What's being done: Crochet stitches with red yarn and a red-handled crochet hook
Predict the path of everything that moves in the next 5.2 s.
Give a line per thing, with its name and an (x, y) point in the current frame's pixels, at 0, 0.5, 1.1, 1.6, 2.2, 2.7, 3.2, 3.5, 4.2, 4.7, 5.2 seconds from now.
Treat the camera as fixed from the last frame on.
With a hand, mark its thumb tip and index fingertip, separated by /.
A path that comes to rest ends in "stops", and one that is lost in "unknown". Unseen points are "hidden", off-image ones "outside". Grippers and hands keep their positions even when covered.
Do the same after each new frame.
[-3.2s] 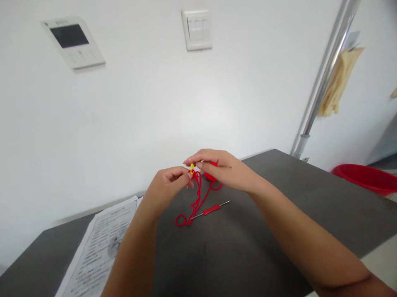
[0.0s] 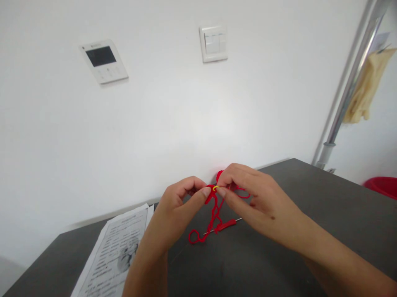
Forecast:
red crochet piece with yellow stitch marker: (211, 191) (213, 190) (212, 183) (211, 190) (211, 186) (211, 185) (211, 184) (211, 184) (207, 189) (208, 189) (208, 186)
left hand: (208, 189)/(207, 201) (211, 189)/(212, 196) (212, 185)/(214, 189) (213, 190)/(214, 197) (210, 186)/(209, 193) (210, 183)/(209, 189) (209, 185)/(209, 190) (208, 187)/(209, 194) (207, 187)/(203, 196) (208, 190)/(204, 190) (209, 186)/(203, 182)
right hand: (220, 188)/(224, 201) (215, 186)/(221, 198) (215, 180)/(219, 190) (213, 184)/(217, 192) (213, 184)/(218, 194) (208, 184)/(215, 193) (211, 179)/(216, 190) (210, 180)/(216, 191) (206, 182)/(213, 190) (213, 186)/(211, 191) (219, 181)/(209, 187)

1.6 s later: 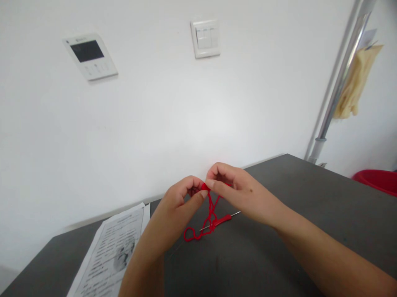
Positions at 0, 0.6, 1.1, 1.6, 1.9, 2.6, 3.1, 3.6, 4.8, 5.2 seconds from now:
left hand: (206, 187)/(208, 194) (203, 183)/(203, 190) (203, 180)/(202, 186) (202, 182)/(202, 187) (201, 184)/(202, 191) (200, 184)/(197, 193) (202, 187)/(198, 187) (202, 183)/(196, 180) (200, 182)/(199, 181) (200, 184)/(198, 184)
right hand: (205, 181)/(210, 189) (206, 181)/(211, 191) (200, 181)/(208, 189) (204, 176)/(209, 187) (202, 177)/(209, 188) (199, 180)/(206, 187) (206, 183)/(204, 188) (212, 178)/(202, 184) (210, 175)/(203, 176) (205, 186)/(205, 185)

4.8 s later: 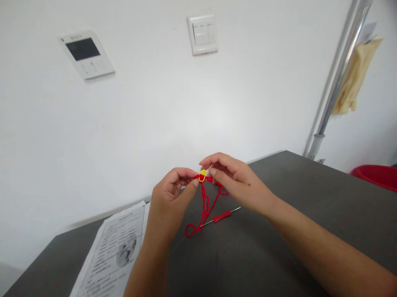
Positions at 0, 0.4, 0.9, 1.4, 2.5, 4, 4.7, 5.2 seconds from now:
red crochet piece with yellow stitch marker: (202, 177) (202, 180) (200, 178) (203, 174) (207, 167) (201, 171) (185, 170) (125, 166)
printed paper pattern sheets: (114, 247) (114, 247) (114, 247) (114, 247) (177, 233) (198, 225) stops
left hand: (198, 179)/(198, 178) (199, 180)/(197, 180) (197, 179)/(194, 179) (173, 171)/(175, 177) (181, 184)/(177, 180) (200, 172)/(198, 170) (187, 169)/(182, 169) (124, 161)/(122, 168)
right hand: (208, 171)/(201, 172) (204, 182)/(204, 181) (201, 174)/(203, 178) (206, 172)/(208, 178) (213, 165)/(214, 172) (202, 169)/(205, 175) (211, 171)/(211, 169) (245, 138)/(248, 137)

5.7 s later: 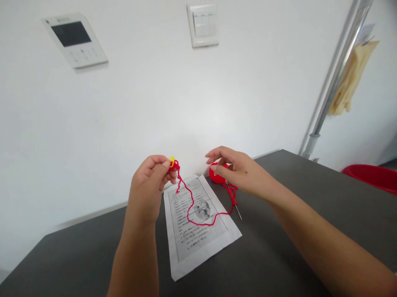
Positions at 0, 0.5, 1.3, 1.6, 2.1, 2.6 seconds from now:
red crochet piece with yellow stitch marker: (174, 165) (181, 168) (150, 163) (143, 161) stops
red-handled crochet hook: (234, 200) (237, 206) (254, 188) (253, 178) (254, 193) (232, 188)
left hand: (173, 162)/(168, 163) (180, 164)/(176, 166) (149, 161)/(144, 163) (141, 159)/(135, 161) stops
right hand: (213, 169)/(206, 162) (235, 205)/(236, 202) (265, 178)/(261, 185) (265, 169)/(259, 175) (260, 173)/(255, 179) (245, 174)/(241, 177)

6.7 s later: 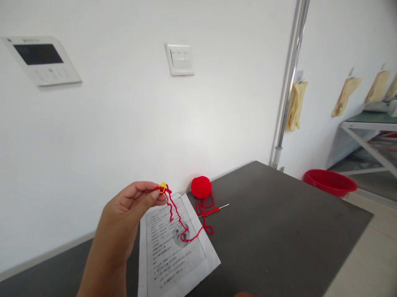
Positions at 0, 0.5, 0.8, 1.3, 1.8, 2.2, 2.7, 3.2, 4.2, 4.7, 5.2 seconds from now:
red crochet piece with yellow stitch marker: (164, 189) (161, 189) (161, 190) (161, 190) (165, 194) (165, 194) (168, 198) (165, 198) (169, 195) (172, 194) (173, 193)
left hand: (162, 190)/(156, 188) (159, 190)/(154, 188) (159, 190)/(156, 189) (161, 192)/(158, 190) (163, 197)/(162, 196) (165, 197)/(162, 196) (166, 200)/(165, 198) (163, 199)/(162, 198) (165, 197)/(165, 196) (165, 197)/(168, 196) (160, 197)/(168, 196)

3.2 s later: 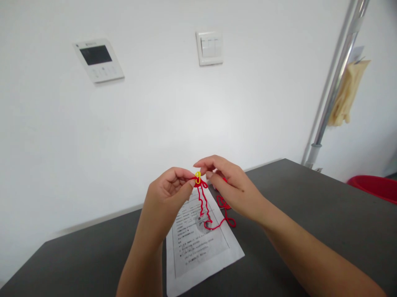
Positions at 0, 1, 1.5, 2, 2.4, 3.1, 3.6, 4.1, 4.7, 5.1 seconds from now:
red crochet piece with yellow stitch marker: (198, 181) (201, 178) (205, 178) (205, 177) (203, 176) (206, 182) stops
right hand: (208, 173)/(195, 173) (204, 175)/(207, 182) (205, 174)/(208, 182) (202, 173)/(208, 183) (204, 171)/(208, 181) (201, 178)/(208, 186) stops

